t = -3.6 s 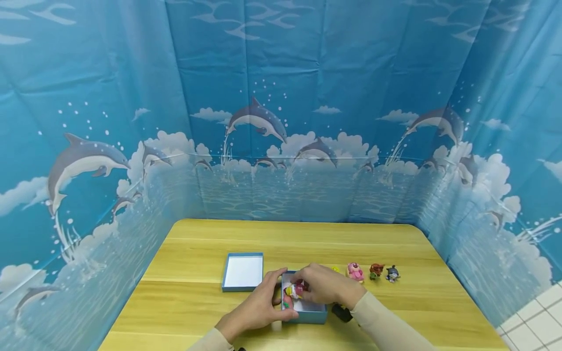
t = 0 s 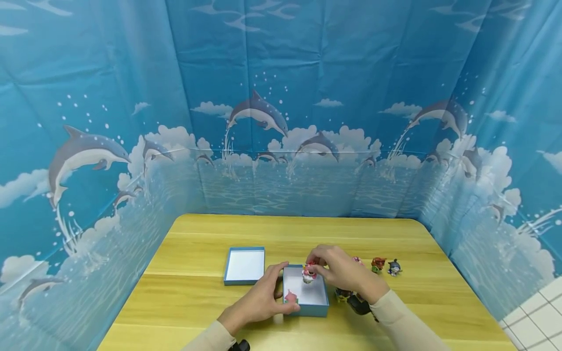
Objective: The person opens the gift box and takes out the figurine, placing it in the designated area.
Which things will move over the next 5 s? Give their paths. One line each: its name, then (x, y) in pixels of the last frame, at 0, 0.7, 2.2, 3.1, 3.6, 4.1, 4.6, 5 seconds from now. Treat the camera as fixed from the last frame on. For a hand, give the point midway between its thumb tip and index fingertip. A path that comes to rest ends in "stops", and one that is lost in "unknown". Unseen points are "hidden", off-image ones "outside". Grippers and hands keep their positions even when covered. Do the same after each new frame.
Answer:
pink bear figurine with white base: (309, 274) (318, 268) (349, 261) (370, 265) (376, 271) (381, 277) (384, 282) (386, 285)
right hand: (316, 269) (326, 263) (357, 258) (377, 263) (384, 267) (389, 272) (390, 277) (392, 280)

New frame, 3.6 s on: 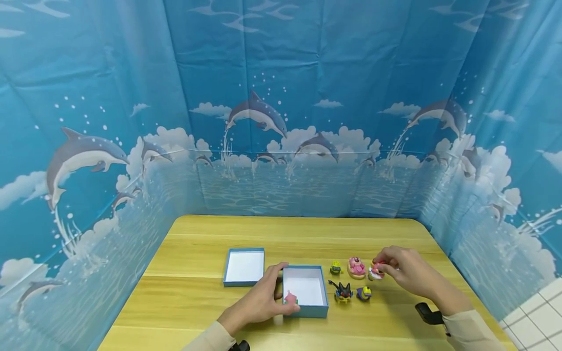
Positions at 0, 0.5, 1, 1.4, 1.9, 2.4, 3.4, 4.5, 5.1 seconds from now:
pink bear figurine with white base: (376, 271) (381, 277) (383, 282) (385, 285) stops
right hand: (384, 267) (389, 272) (389, 278) (391, 280) (392, 282) (392, 276) (374, 269) (341, 272) (324, 276)

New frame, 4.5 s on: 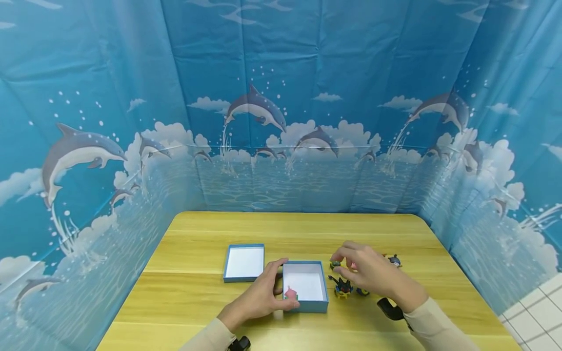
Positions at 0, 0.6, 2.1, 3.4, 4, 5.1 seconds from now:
small pink starfish figurine: (290, 294) (290, 294) (290, 294) (290, 288) (290, 284) (305, 272)
right hand: (341, 268) (324, 272) (297, 288) (303, 286) (302, 278) (312, 269)

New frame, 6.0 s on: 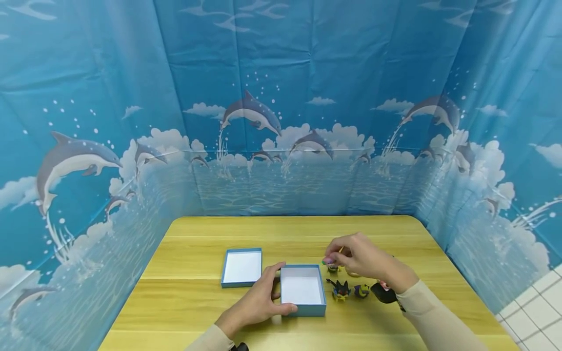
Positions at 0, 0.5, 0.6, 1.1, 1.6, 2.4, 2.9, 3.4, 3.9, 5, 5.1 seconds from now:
small pink starfish figurine: (329, 260) (344, 259) (347, 259) (355, 259) (365, 260) (379, 261) (386, 264) (393, 266) (398, 271) (399, 286) (400, 286)
right hand: (336, 257) (352, 256) (354, 256) (365, 254) (374, 254) (387, 258) (394, 259) (401, 261) (405, 268) (408, 280) (409, 281)

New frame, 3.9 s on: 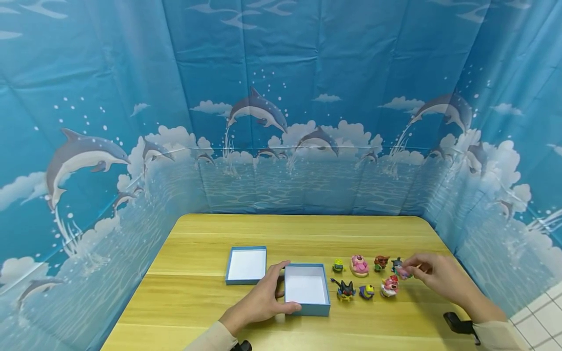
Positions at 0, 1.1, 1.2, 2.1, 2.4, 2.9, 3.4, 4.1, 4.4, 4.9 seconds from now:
small pink starfish figurine: (404, 273) (406, 288) stops
right hand: (412, 270) (415, 282) (415, 283) (413, 286) (413, 285) (414, 283) (416, 279) (416, 274) (413, 271) (404, 270)

